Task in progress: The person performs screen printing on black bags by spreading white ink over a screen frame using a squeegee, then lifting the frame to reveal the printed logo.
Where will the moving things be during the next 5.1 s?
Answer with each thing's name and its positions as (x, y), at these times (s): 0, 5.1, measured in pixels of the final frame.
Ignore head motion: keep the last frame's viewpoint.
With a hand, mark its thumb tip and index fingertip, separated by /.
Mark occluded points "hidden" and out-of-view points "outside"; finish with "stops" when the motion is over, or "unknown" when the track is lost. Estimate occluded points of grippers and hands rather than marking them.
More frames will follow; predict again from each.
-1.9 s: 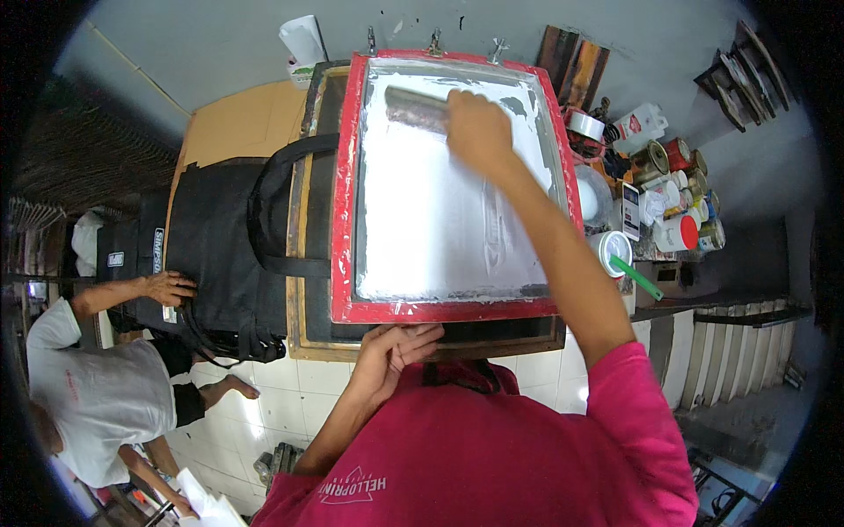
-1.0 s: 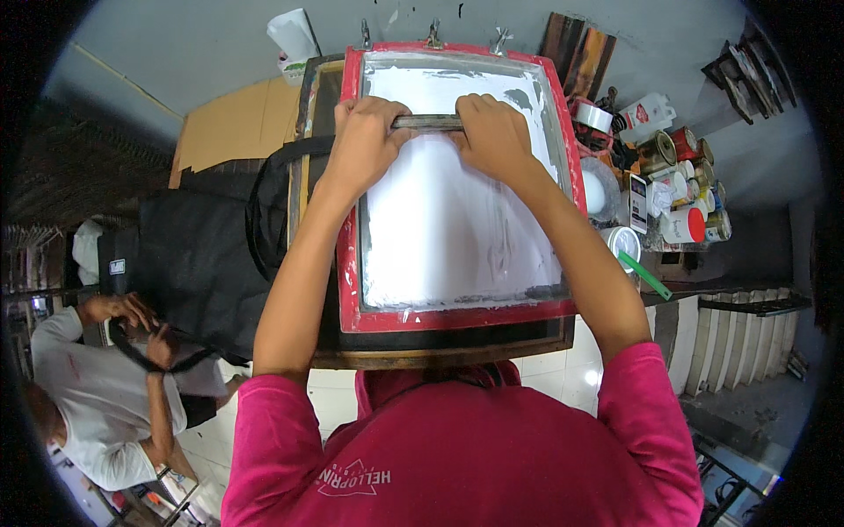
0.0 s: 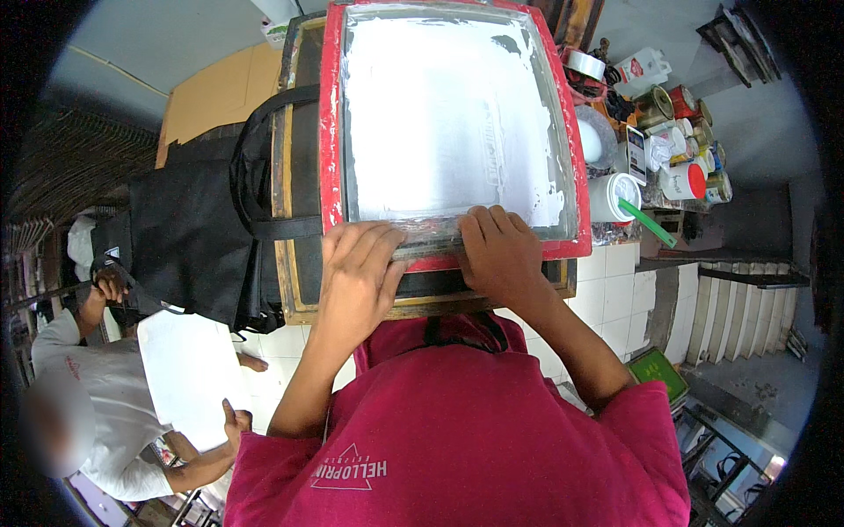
red screen printing frame: (448, 125) outside
left hand: (403, 263)/(401, 235) (597, 42)/(554, 6)

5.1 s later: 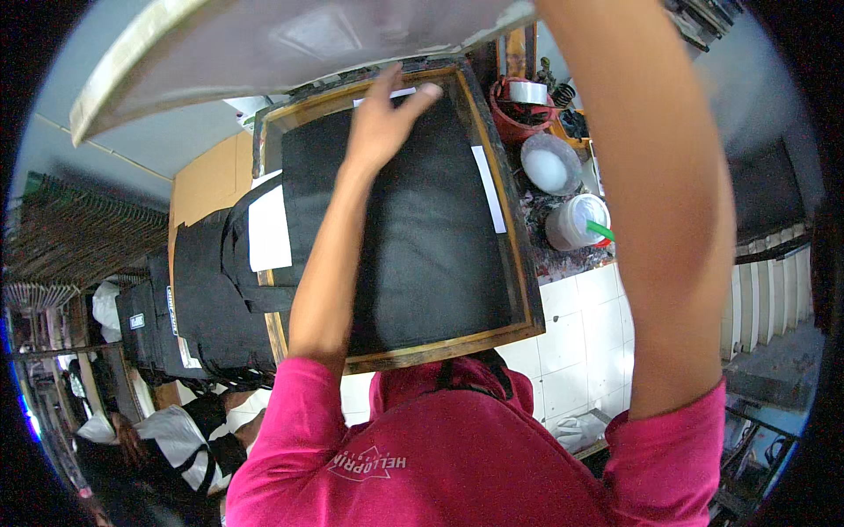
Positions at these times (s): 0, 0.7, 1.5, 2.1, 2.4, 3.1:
squeegee: hidden (388, 227) (355, 126) (344, 127) (349, 152) (367, 275)
red screen printing frame: (310, 33) (394, 194) (393, 190) (384, 197) stops
black tote bag: (396, 231) (387, 341) stops
left hand: (434, 90)/(397, 67) (376, 333)/(387, 335) (364, 342)/(384, 341) (328, 137)/(319, 118) (335, 166)/(327, 152) (347, 294)/(342, 270)
right hand: outside (420, 225)/(416, 210) (374, 119)/(364, 104) (372, 131)/(376, 113) (379, 155)/(382, 138) (401, 271)/(400, 260)

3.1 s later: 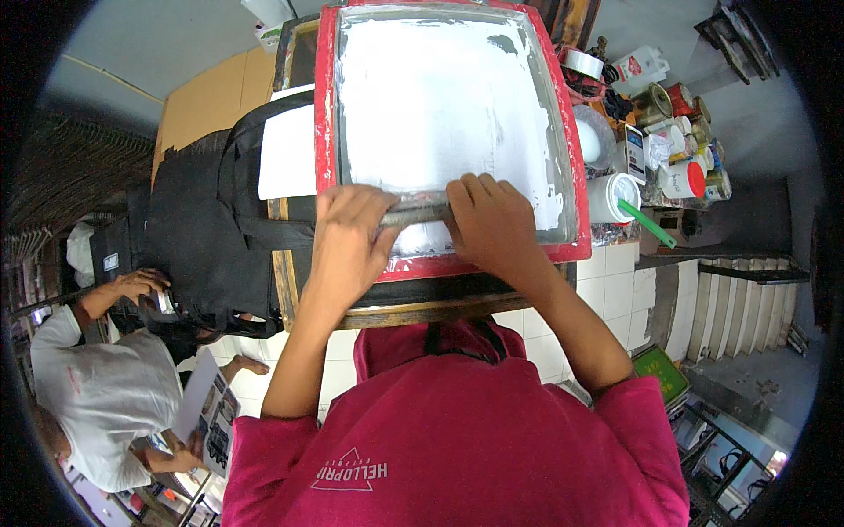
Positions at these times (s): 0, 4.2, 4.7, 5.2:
red screen printing frame: (446, 129) hidden hidden outside
black tote bag: hidden (414, 187) (432, 173) (445, 288)
left hand: (393, 229)/(393, 201) (507, 111)/(475, 55) (519, 94)/(468, 39) (523, 31)/(484, 9)

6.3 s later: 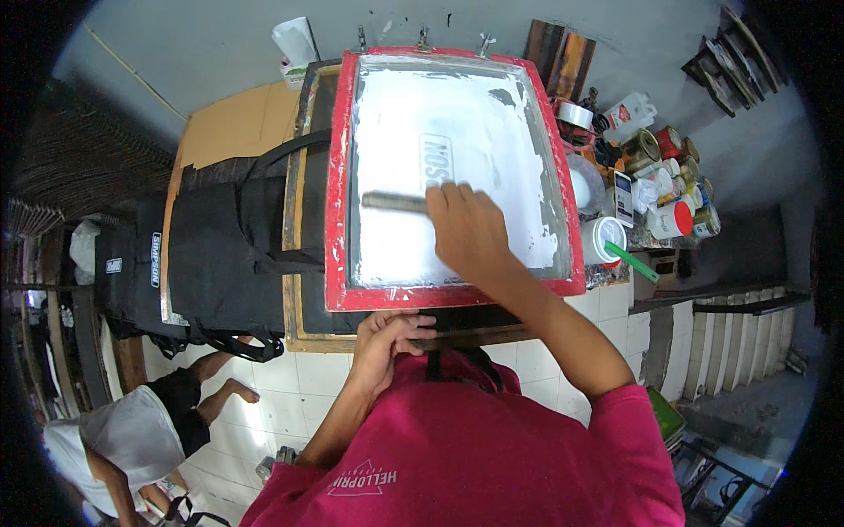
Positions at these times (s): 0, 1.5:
squeegee: (417, 203) (416, 157)
left hand: (408, 320)/(416, 311) (396, 169)/(393, 150)
right hand: (442, 215)/(440, 207) (441, 168)/(451, 152)

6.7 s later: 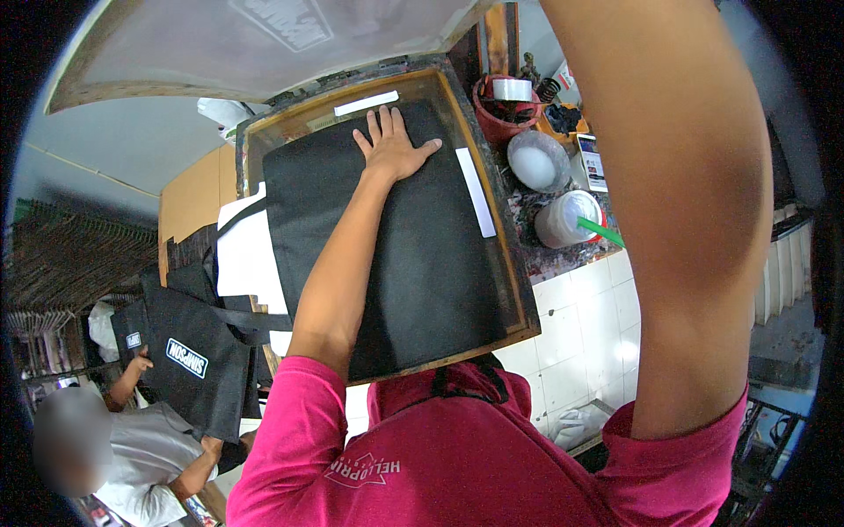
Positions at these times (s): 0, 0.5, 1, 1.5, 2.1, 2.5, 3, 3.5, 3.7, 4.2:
squeegee: hidden hidden hidden (360, 261) (334, 210) (330, 108) (326, 149) (347, 233) (360, 290) (378, 313)
red screen printing frame: hidden hidden (309, 47) (387, 196) (389, 199) (382, 200) stops
black tote bag: (385, 244) (384, 232) (362, 356) stops
left hand: (441, 144)/(392, 108) (443, 140)/(395, 105) (322, 105)/(340, 81) (363, 343)/(377, 338) (365, 357)/(379, 342) (346, 353)/(372, 342) (311, 164)/(303, 149) (328, 250)/(321, 233) (340, 308)/(333, 287) (357, 346)/(296, 304)

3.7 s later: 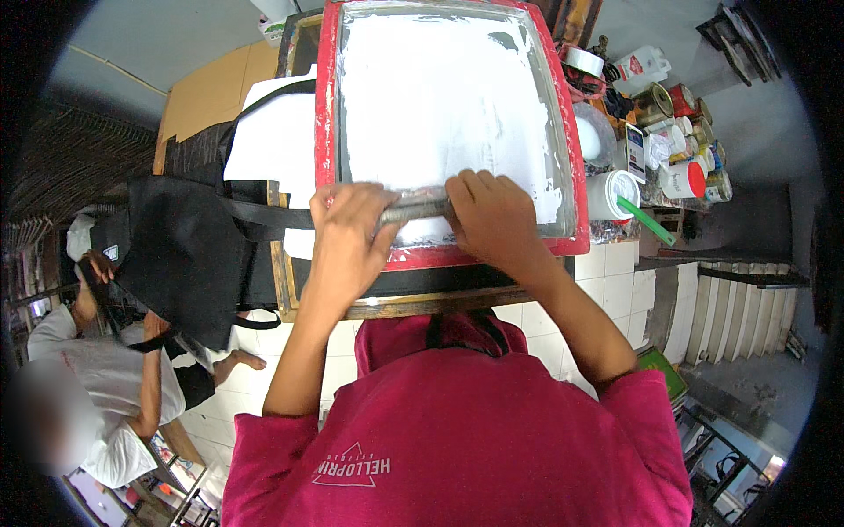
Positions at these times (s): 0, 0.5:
squeegee: (419, 208) (436, 238)
left hand: (392, 225)/(391, 199) (390, 273)/(337, 212)
right hand: (455, 207)/(459, 195) (458, 248)/(458, 235)

